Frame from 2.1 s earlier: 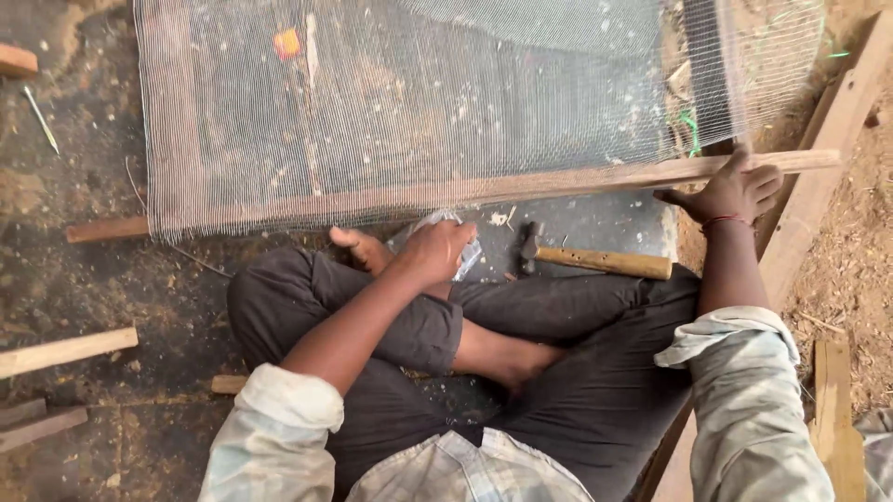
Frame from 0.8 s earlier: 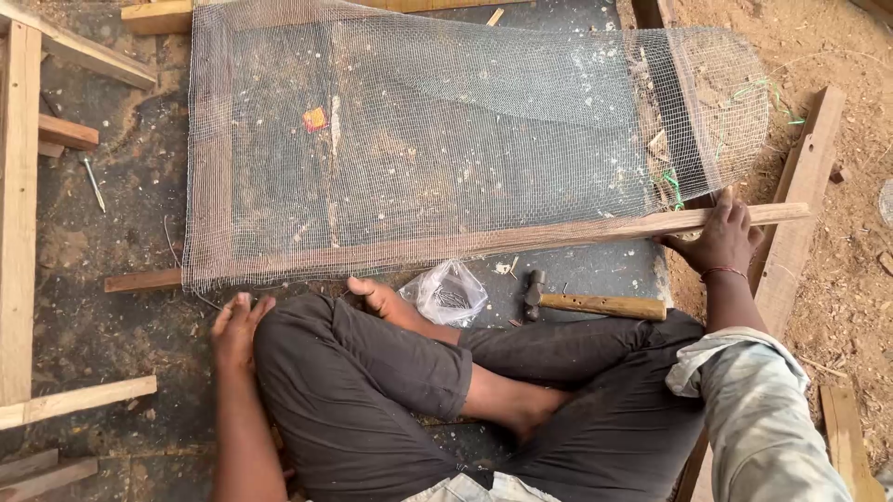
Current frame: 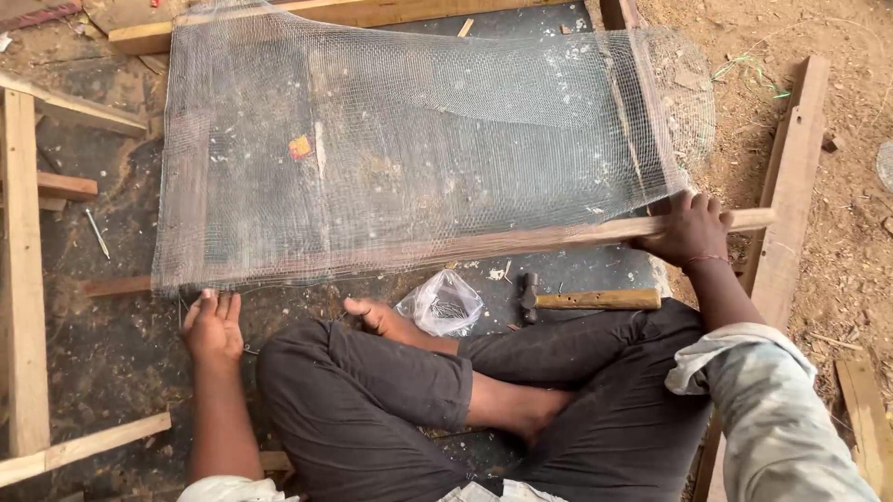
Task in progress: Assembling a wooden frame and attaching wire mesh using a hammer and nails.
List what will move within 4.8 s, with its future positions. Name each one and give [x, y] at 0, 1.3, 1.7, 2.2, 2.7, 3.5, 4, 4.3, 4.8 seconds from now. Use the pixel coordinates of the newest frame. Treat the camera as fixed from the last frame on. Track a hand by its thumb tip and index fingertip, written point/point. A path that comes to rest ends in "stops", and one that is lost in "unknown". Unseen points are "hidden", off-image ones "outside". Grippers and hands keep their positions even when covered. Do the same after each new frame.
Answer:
wooden frame with wire mesh: [412, 139] [409, 150] [403, 158] [404, 186] stops
left hand: [208, 292]/[213, 290] [483, 212]/[479, 186] [486, 211]/[475, 184] [470, 199]/[471, 202] [444, 223]/[445, 224] [447, 223]/[446, 222] [457, 223]/[455, 222] [461, 223]/[456, 222] [462, 232]/[459, 224]
right hand: [626, 248]/[680, 207] [662, 206]/[686, 194] [592, 199]/[616, 150] [501, 211]/[489, 184] [501, 210]/[490, 185] [500, 210]/[488, 184] [501, 208]/[489, 182] stops

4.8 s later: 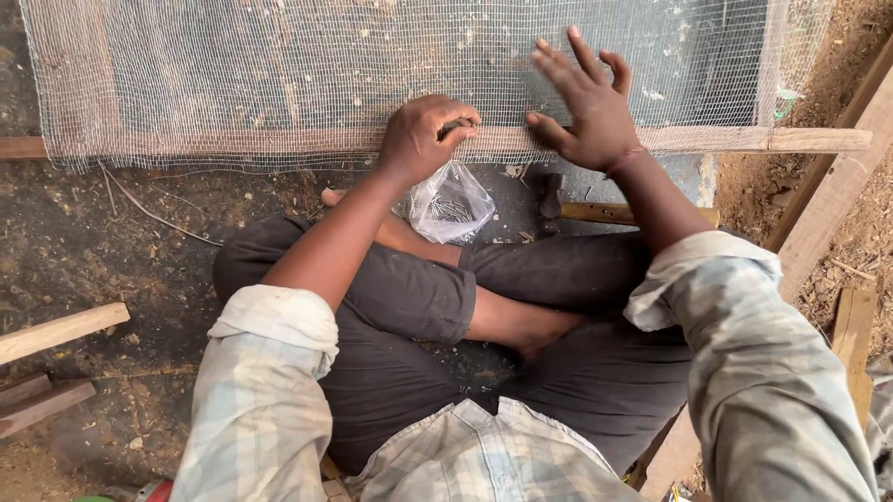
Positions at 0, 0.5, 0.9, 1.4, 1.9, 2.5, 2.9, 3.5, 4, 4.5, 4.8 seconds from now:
hammer with wooden handle: [606, 212] [604, 216] [514, 164] [526, 129] [537, 122] [579, 101] [561, 98] [535, 72] [513, 147] [508, 171] [532, 201]
left hand: [476, 132]/[473, 120] [471, 135]/[470, 101] [467, 135]/[460, 96] [472, 134]/[456, 99] [474, 149]/[463, 81] [476, 165]/[474, 77] [475, 166]/[476, 77] [474, 176]/[476, 78] [469, 180]/[475, 75] [462, 180]/[472, 76] [452, 155]/[462, 112]
right hand: [536, 110]/[531, 59] [598, 231]/[604, 209] [528, 212]/[537, 135] [538, 200]/[540, 130] [547, 195]/[556, 125] [556, 188]/[578, 122] [562, 178]/[585, 105] [556, 152]/[558, 79] [542, 200]/[530, 155] [545, 215]/[528, 156] [560, 238]/[555, 194]

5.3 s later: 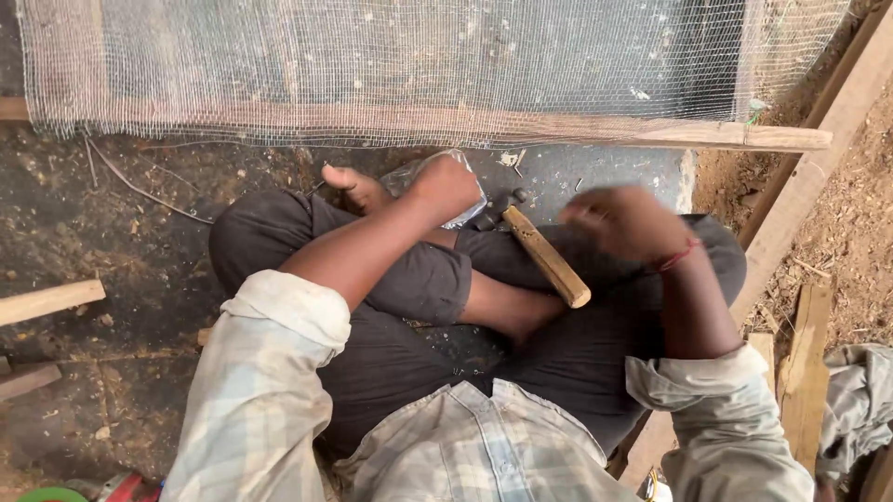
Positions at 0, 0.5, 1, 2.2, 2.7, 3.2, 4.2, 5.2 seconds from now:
wooden frame with wire mesh: [391, 35] [395, 30] [396, 30] [423, 23] [419, 40] [423, 46] [430, 38] [430, 38]
hammer with wooden handle: [536, 248] [536, 248] [536, 248] [536, 248] [536, 248] [536, 248] [533, 248] [662, 150]
left hand: [458, 196]/[454, 197] [444, 191]/[445, 194] [441, 185]/[441, 190] [573, 120]/[585, 127] [591, 113]/[598, 118] [601, 119]/[598, 114] [591, 127]/[592, 103] [592, 128]/[590, 98]
right hand: [568, 218]/[566, 219] [752, 75]/[768, 95] [704, 95]/[756, 112] [704, 103]/[755, 120] [705, 104]/[757, 116] [704, 104]/[758, 117] [511, 269]/[533, 246] [629, 211]/[682, 147]

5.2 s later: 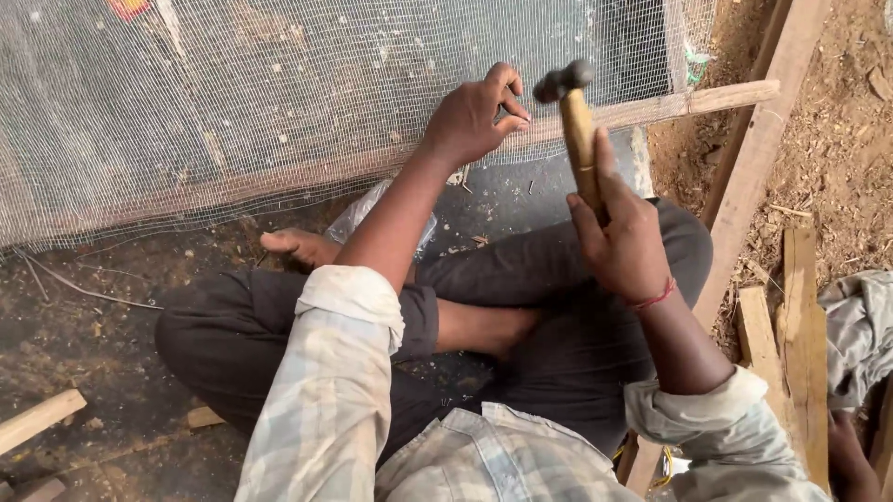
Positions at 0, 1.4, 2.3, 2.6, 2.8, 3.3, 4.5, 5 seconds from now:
wooden frame with wire mesh: [328, 70] [328, 70] [328, 70] [328, 70] [328, 70] [328, 70] [336, 13] outside
hammer with wooden handle: [580, 142] [644, 103] [662, 42] [581, 149] [655, 93] [616, 171] [586, 206] [586, 206]
left hand: [523, 122]/[513, 93] [531, 162]/[525, 65] [523, 175]/[517, 57] [522, 181]/[514, 59] [521, 183]/[516, 61] [524, 184]/[521, 59] [111, 175]/[69, 237] [156, 217]/[127, 265]
right hand: [571, 203]/[603, 131] [615, 175]/[662, 102] [685, 95]/[678, 105] [615, 168]/[604, 128] [650, 157]/[658, 87] [644, 197]/[624, 158] [718, 114]/[740, 91] [733, 107]/[763, 83]

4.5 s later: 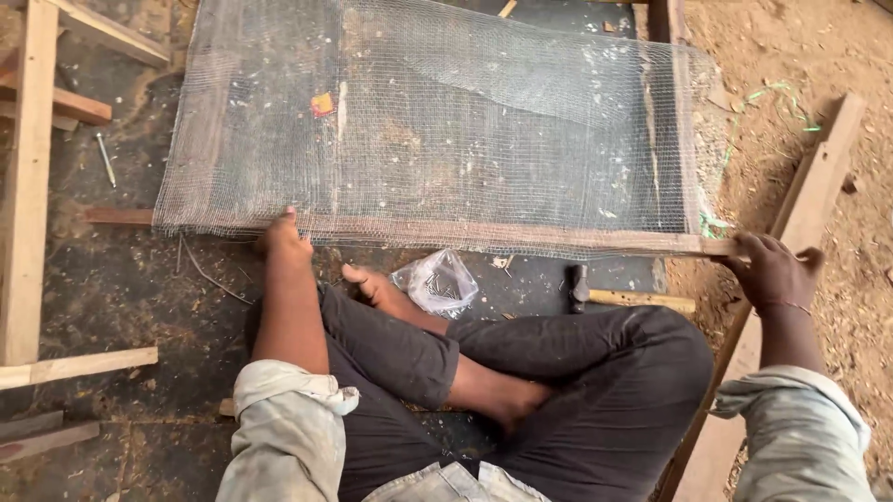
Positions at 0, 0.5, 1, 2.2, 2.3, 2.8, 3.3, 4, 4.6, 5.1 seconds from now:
wooden frame with wire mesh: [435, 123] [427, 101] [458, 120] [435, 96] [437, 95] [435, 95] [436, 88] [441, 84] [450, 82] [455, 92]
left hand: [254, 187]/[205, 221] [262, 228]/[224, 259] [308, 184]/[269, 209] [516, 254]/[498, 180] [517, 267]/[516, 216] [444, 323]/[441, 302] [495, 298]/[494, 274] [586, 277]/[618, 258] [588, 277]/[622, 259] [461, 286]/[461, 287]
right hand: [719, 256]/[739, 242] [733, 254]/[759, 240] [711, 312]/[731, 301] [622, 282]/[642, 274] [637, 275]/[658, 279] [647, 269]/[672, 273] [643, 270]/[668, 279] [637, 265]/[669, 273] [643, 271]/[659, 282] [646, 269]/[661, 281]

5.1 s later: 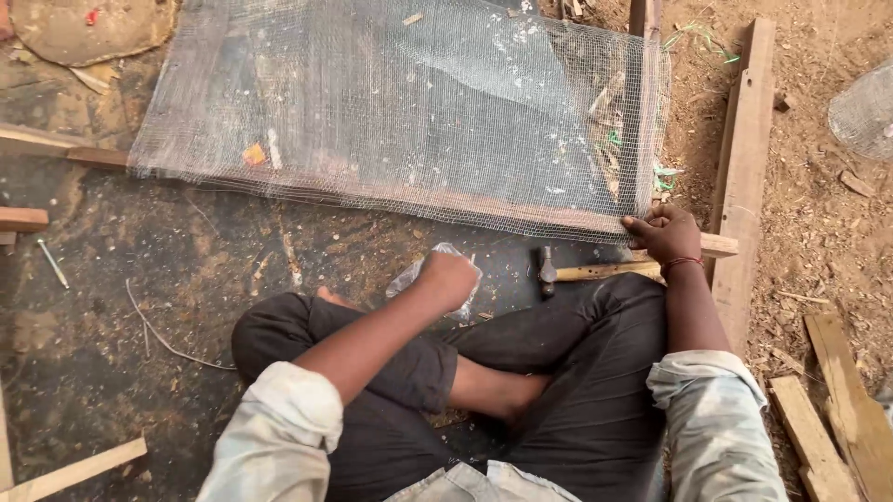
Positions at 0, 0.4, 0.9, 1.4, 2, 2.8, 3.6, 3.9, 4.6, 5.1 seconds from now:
wooden frame with wire mesh: [405, 105] [399, 111] [398, 113] [400, 115] [402, 114] [403, 115] [397, 118] [405, 125] [417, 136] [422, 134]
small metal nail: hidden hidden hidden hidden hidden hidden hidden [592, 230] [621, 218] [611, 213]
left hand: [460, 283]/[460, 285] [442, 281]/[442, 285] [445, 276]/[445, 281] [443, 276]/[444, 281] [438, 282]/[441, 285] [436, 278]/[438, 281] [519, 244]/[524, 240] [589, 228]/[592, 231] [620, 221]/[620, 216] [609, 212]/[608, 211]

